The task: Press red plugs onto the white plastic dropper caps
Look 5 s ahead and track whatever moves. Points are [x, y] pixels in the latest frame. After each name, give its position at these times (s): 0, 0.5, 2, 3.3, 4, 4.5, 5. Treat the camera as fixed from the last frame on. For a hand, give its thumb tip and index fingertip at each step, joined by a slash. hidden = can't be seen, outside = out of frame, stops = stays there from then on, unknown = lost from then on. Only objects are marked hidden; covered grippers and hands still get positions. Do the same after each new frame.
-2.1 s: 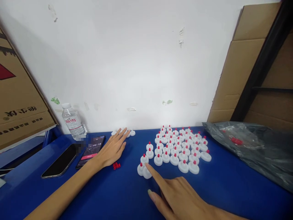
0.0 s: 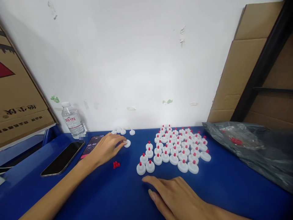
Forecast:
white plastic dropper cap: [127, 143] [148, 192] [149, 204] [157, 187] [160, 195] [161, 194] [152, 182]
small red plug: hidden hidden hidden [151, 181] [151, 191] [152, 192] [150, 186]
left hand: [126, 142]/[127, 143] [142, 186]/[144, 190] [119, 163]/[119, 164] [154, 185]/[152, 186] [159, 197]/[148, 205] [161, 197]/[148, 211] [137, 158]/[138, 169]
right hand: [152, 195]/[143, 183] [144, 216]/[143, 180] [146, 215]/[148, 205] [152, 179]/[162, 200] [155, 187]/[162, 204] [155, 187]/[160, 202] [154, 188]/[147, 181]

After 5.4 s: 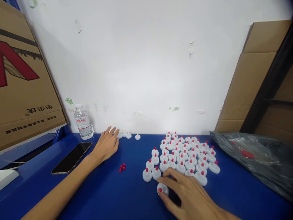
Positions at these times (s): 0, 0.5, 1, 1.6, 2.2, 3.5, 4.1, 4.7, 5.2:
white plastic dropper cap: [163, 189] [166, 189] [165, 186] [167, 178] stops
white plastic dropper cap: [120, 136] [121, 139] [122, 141] [158, 172] [161, 190] [159, 193] [165, 181] [169, 188] [168, 190]
small red plug: [160, 190] [167, 183] [167, 179] [168, 174] stops
small red plug: hidden hidden hidden hidden hidden hidden [155, 173] [160, 181] [158, 183]
left hand: [119, 138]/[120, 131] [118, 141]/[123, 133] [121, 138]/[126, 138] [150, 162]/[154, 169] [135, 148]/[136, 148] [147, 181]/[153, 189] [158, 173]/[161, 175] [163, 179]/[166, 183] [151, 184]/[154, 193]
right hand: [164, 191]/[156, 185] [168, 186]/[159, 182] [170, 184]/[158, 179] [164, 187]/[162, 161] [162, 202]/[158, 193] [162, 204]/[156, 192] [163, 185]/[164, 189] [168, 191]/[161, 184] [167, 193]/[161, 191]

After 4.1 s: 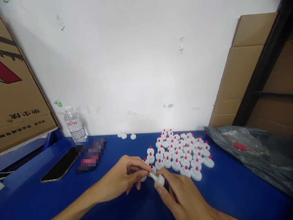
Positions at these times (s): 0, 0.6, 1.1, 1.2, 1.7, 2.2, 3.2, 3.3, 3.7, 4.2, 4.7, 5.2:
white plastic dropper cap: [159, 181] [162, 188] [162, 189] [162, 191] [162, 195] [141, 168] [137, 163] stops
white plastic dropper cap: [133, 136] [133, 136] [133, 136] [133, 136] [133, 136] [133, 136] [133, 136] [133, 136] [133, 137] [145, 164] [155, 203] [155, 209]
small red plug: [149, 173] [153, 182] [153, 183] [153, 184] [144, 174] [134, 163] [137, 158] stops
left hand: [152, 173]/[155, 174] [156, 179]/[160, 182] [146, 184]/[149, 193] [144, 186]/[147, 196] [160, 210]/[158, 218] [135, 158]/[131, 173] [129, 144]/[131, 145] [128, 139]/[131, 137] [137, 134]/[134, 133] [144, 157]/[140, 161] [147, 168]/[148, 174] [119, 159]/[118, 162]
right hand: [157, 185]/[159, 189] [161, 191]/[156, 184] [161, 193]/[156, 191] [159, 196]/[155, 192] [160, 186]/[159, 201] [159, 196]/[149, 173] [157, 201]/[150, 200] [157, 200]/[151, 200] [153, 209]/[151, 207] [150, 214]/[149, 192] outside/[152, 199] outside/[155, 207]

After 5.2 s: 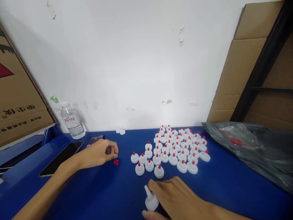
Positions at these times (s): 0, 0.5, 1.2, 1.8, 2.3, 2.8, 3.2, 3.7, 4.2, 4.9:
white plastic dropper cap: [151, 200] [151, 201] [154, 199] [156, 193] [156, 196] [154, 182] [154, 186] [154, 184] [153, 184] [126, 148]
small red plug: hidden hidden [120, 156] hidden hidden [144, 177] [144, 182] [144, 179] [143, 179] [120, 146]
left hand: [117, 154]/[116, 157] [117, 163]/[114, 165] [123, 153]/[121, 156] [142, 177]/[146, 181] [151, 188]/[156, 195] [149, 182]/[143, 191] [150, 183]/[138, 199] [149, 181]/[139, 196] [144, 172]/[142, 183] [124, 142]/[118, 152]
right hand: outside/[151, 199] [146, 217]/[151, 198] [153, 212]/[153, 197] [156, 205]/[156, 195] [156, 210]/[155, 196] [153, 194]/[152, 183] [155, 197]/[153, 189] [152, 196]/[152, 187] [148, 196]/[149, 186] [150, 192]/[147, 186]

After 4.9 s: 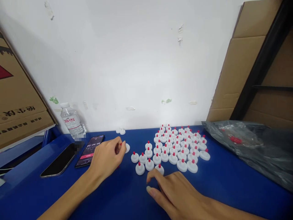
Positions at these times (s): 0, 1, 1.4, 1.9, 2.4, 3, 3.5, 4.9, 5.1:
white plastic dropper cap: [126, 148] [138, 149] stops
white plastic dropper cap: [122, 132] [122, 132] [124, 131] [126, 127] [155, 176] [151, 188] [157, 176] [157, 179] [157, 179]
small red plug: [120, 146] [138, 145] stops
small red plug: [118, 166] [118, 166] [118, 166] [118, 166] hidden hidden [138, 154] [149, 173] [148, 169]
left hand: [124, 142]/[118, 152] [119, 131]/[122, 129] [124, 129]/[124, 128] [123, 126]/[123, 129] [150, 173]/[152, 179] [121, 167]/[122, 167] [142, 154]/[140, 155] [152, 173]/[153, 184] [152, 168]/[152, 177]
right hand: [150, 191]/[148, 185] [149, 194]/[146, 188] [149, 194]/[146, 186] [149, 193]/[144, 178] [147, 186]/[148, 177] [145, 194]/[155, 197] [155, 168]/[160, 193] [155, 175]/[158, 197] [156, 177]/[153, 195]

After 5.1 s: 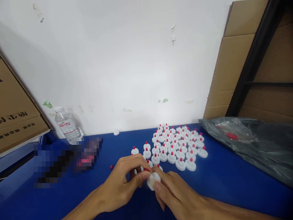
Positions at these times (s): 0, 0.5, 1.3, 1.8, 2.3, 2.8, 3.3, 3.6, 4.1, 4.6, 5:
white plastic dropper cap: [154, 181] [128, 156] stops
white plastic dropper cap: [116, 132] [116, 132] [116, 132] [117, 134] [114, 140] [132, 164] [151, 201] [150, 201] [150, 200] [150, 198] [152, 186]
small red plug: [146, 170] [139, 162] [129, 152] stops
small red plug: [111, 167] [111, 167] [111, 167] [111, 167] [111, 167] [111, 167] [111, 167] hidden hidden hidden [145, 167]
left hand: [150, 170]/[150, 178] [128, 151]/[125, 157] [115, 140]/[117, 129] [117, 136]/[118, 131] [116, 139]/[117, 140] [127, 158]/[136, 157] [145, 187]/[155, 187] [120, 149]/[114, 159] [113, 164]/[109, 173] [126, 155]/[124, 164] [147, 164]/[149, 178]
right hand: [154, 178]/[153, 197] [155, 176]/[142, 191] [151, 181]/[144, 199] [152, 182]/[145, 199] [153, 186]/[146, 204] [147, 200]/[143, 164] [145, 217]/[150, 210] [147, 218]/[153, 210] [149, 216]/[155, 210] [148, 212]/[153, 209] [146, 197]/[148, 191]

